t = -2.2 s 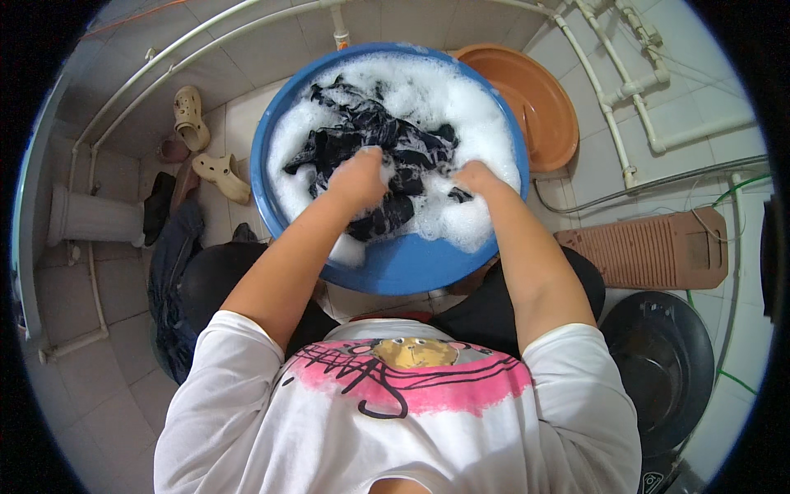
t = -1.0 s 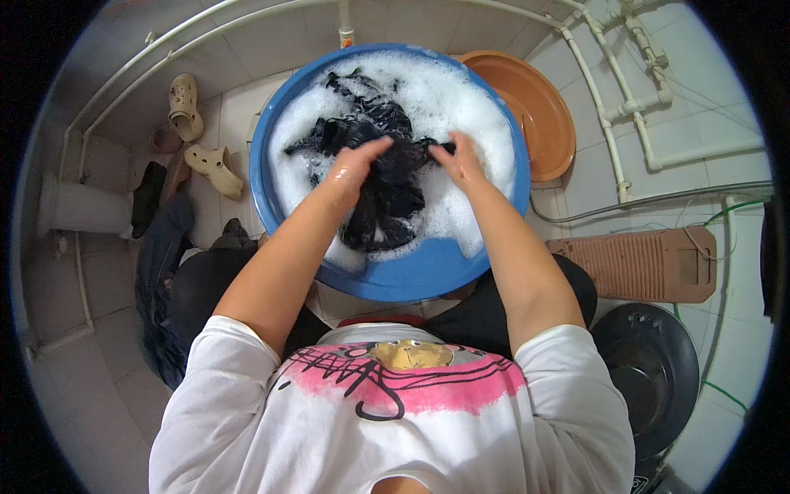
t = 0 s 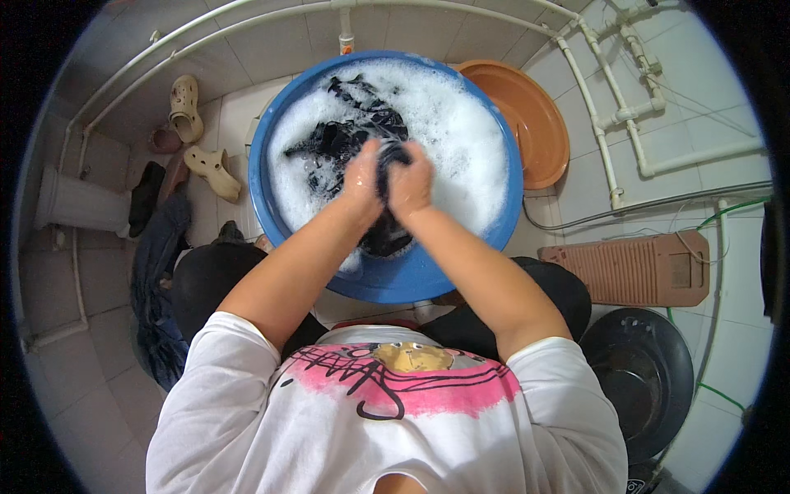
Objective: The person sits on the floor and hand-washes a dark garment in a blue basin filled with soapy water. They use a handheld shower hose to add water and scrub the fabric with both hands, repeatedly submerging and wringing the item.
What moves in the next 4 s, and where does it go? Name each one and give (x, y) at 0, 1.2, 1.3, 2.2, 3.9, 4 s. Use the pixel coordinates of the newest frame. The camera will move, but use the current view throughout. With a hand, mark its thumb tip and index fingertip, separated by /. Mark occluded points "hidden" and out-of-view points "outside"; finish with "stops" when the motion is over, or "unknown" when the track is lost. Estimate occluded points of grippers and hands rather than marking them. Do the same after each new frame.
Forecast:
dark wet garment: (377, 163) (367, 158) (376, 164) (388, 177) (383, 171) (383, 172)
left hand: (376, 137)/(394, 150) (371, 146)/(394, 146) (388, 146)/(402, 148) (388, 129)/(408, 143) (348, 97)/(348, 93) (342, 98)/(345, 95)
right hand: (385, 162)/(392, 150) (339, 192)/(358, 179) (398, 134)/(407, 146) (446, 158)/(455, 165) (407, 172)/(409, 163) (415, 163)/(416, 153)

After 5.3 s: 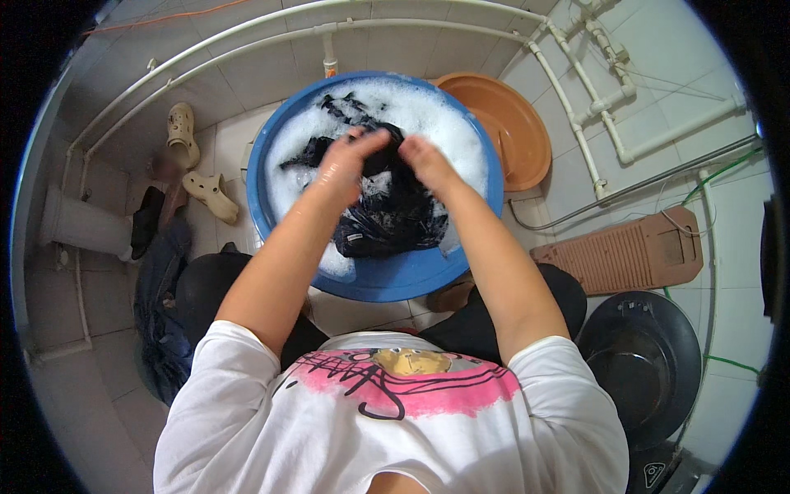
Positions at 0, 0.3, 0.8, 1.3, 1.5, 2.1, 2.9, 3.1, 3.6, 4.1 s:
dark wet garment: (380, 183) (376, 174) (357, 176) (365, 179) (378, 181) (354, 176) (383, 174) (375, 179) stops
left hand: (375, 134)/(377, 133) (331, 127)/(346, 131) (355, 150)/(369, 161) (373, 145)/(388, 163) (382, 143)/(373, 127) (342, 150)/(361, 149) (375, 160)/(375, 156) (361, 188)/(338, 169) (412, 249)/(395, 238) (356, 169)/(344, 156)
right hand: (391, 161)/(396, 159) (396, 154)/(393, 130) (355, 171)/(364, 180) (376, 149)/(387, 158) (407, 120)/(392, 124) (343, 184)/(341, 172) (449, 134)/(453, 137) (391, 173)/(394, 156) (402, 167)/(409, 156) (396, 147)/(385, 151)

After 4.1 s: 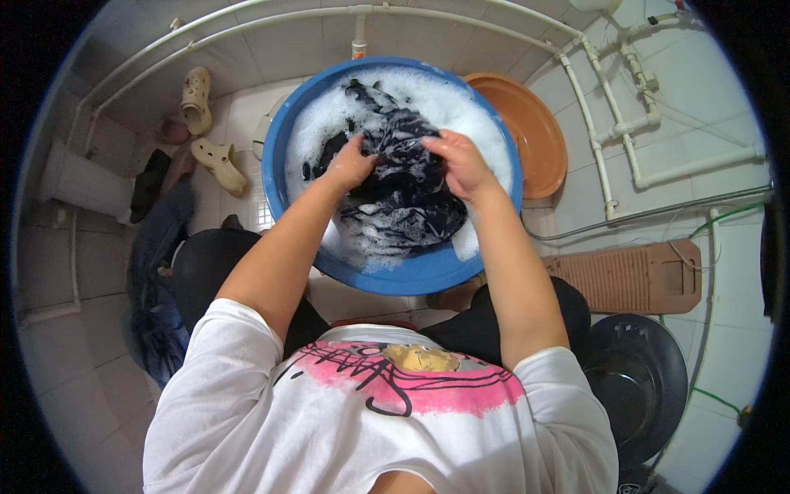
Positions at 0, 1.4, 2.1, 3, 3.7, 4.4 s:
dark wet garment: (397, 170) (414, 178) (421, 186) (417, 179) (417, 171) (411, 166)
left hand: (379, 156)/(368, 141) (399, 125)/(422, 140) (439, 156)/(434, 160) (404, 136)/(415, 150) (393, 90)/(432, 121) (448, 181)/(445, 175)
right hand: (428, 142)/(416, 144) (409, 140)/(413, 146) (446, 126)/(455, 138) (409, 155)/(414, 158) (447, 122)/(450, 126) (447, 126)/(436, 122)

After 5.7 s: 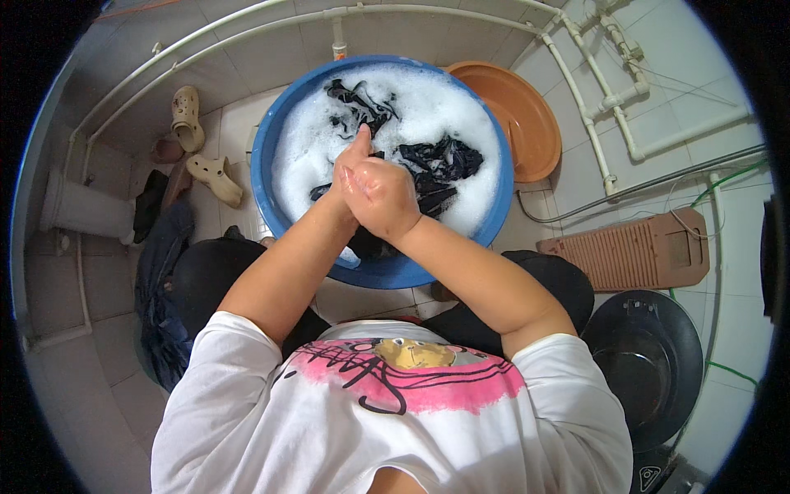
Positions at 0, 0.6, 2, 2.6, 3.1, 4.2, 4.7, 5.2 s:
dark wet garment: (401, 179) (402, 183) (400, 163) (391, 173) (396, 170) (409, 175) (401, 174) (402, 179)
left hand: (367, 136)/(379, 153) (413, 130)/(413, 134) (364, 128)/(378, 133) (372, 113)/(369, 119) (357, 121)/(364, 129) (411, 134)/(409, 132) (358, 132)/(375, 146) (395, 138)/(415, 154)
right hand: (358, 168)/(368, 175) (435, 110)/(427, 122) (358, 146)/(365, 146) (411, 140)/(422, 143) (342, 156)/(354, 151) (429, 120)/(425, 123) (347, 194)/(353, 183) (402, 131)/(409, 136)

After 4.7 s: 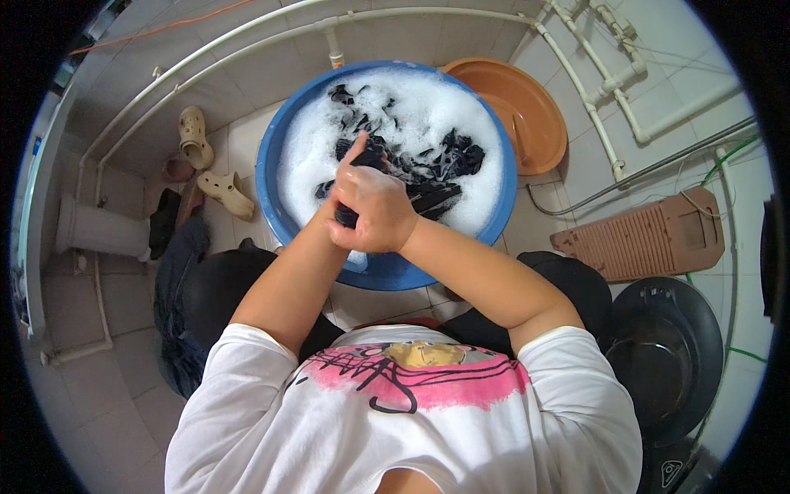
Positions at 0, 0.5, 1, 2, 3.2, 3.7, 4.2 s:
dark wet garment: (397, 175) (401, 180) (389, 160) (406, 177) (398, 176) (409, 165) (405, 194)
left hand: (353, 138)/(371, 150) (390, 141)/(412, 154) (313, 88)/(337, 89) (370, 152)/(388, 154) (356, 160)/(373, 158) (388, 120)/(377, 107) (394, 153)/(381, 150)
right hand: (345, 199)/(350, 188) (394, 133)/(404, 137) (417, 138)/(409, 122) (350, 192)/(362, 194) (346, 183)/(364, 188) (450, 112)/(467, 104) (446, 179)/(447, 169)

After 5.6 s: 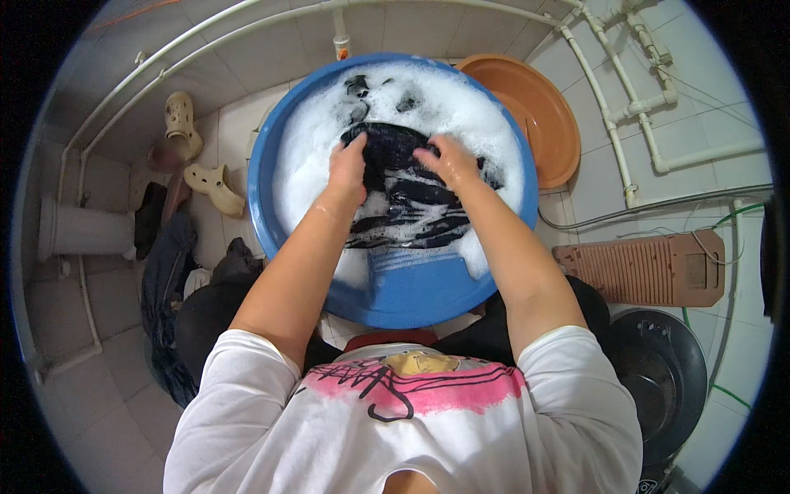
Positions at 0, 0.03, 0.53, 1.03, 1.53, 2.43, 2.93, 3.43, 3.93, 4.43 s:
dark wet garment: (401, 177) (396, 178) (415, 179) (410, 189) (408, 169) (415, 182) (412, 169) (419, 205) (441, 184) (415, 192)
left hand: (364, 134)/(366, 137) (362, 137)/(366, 140) (359, 134)/(384, 143) (384, 148)/(407, 159) (349, 105)/(382, 112) (390, 125)/(427, 139) (368, 118)/(371, 108) (403, 143)/(423, 157) (381, 107)/(384, 95) (377, 210)/(362, 181)
right hand: (417, 153)/(433, 141) (422, 157)/(438, 149) (346, 189)/(357, 184) (382, 164)/(395, 168) (426, 148)/(427, 135) (434, 135)/(445, 132) (436, 148)/(434, 129) (413, 154)/(420, 169) (479, 119)/(491, 118) (441, 195)/(457, 165)

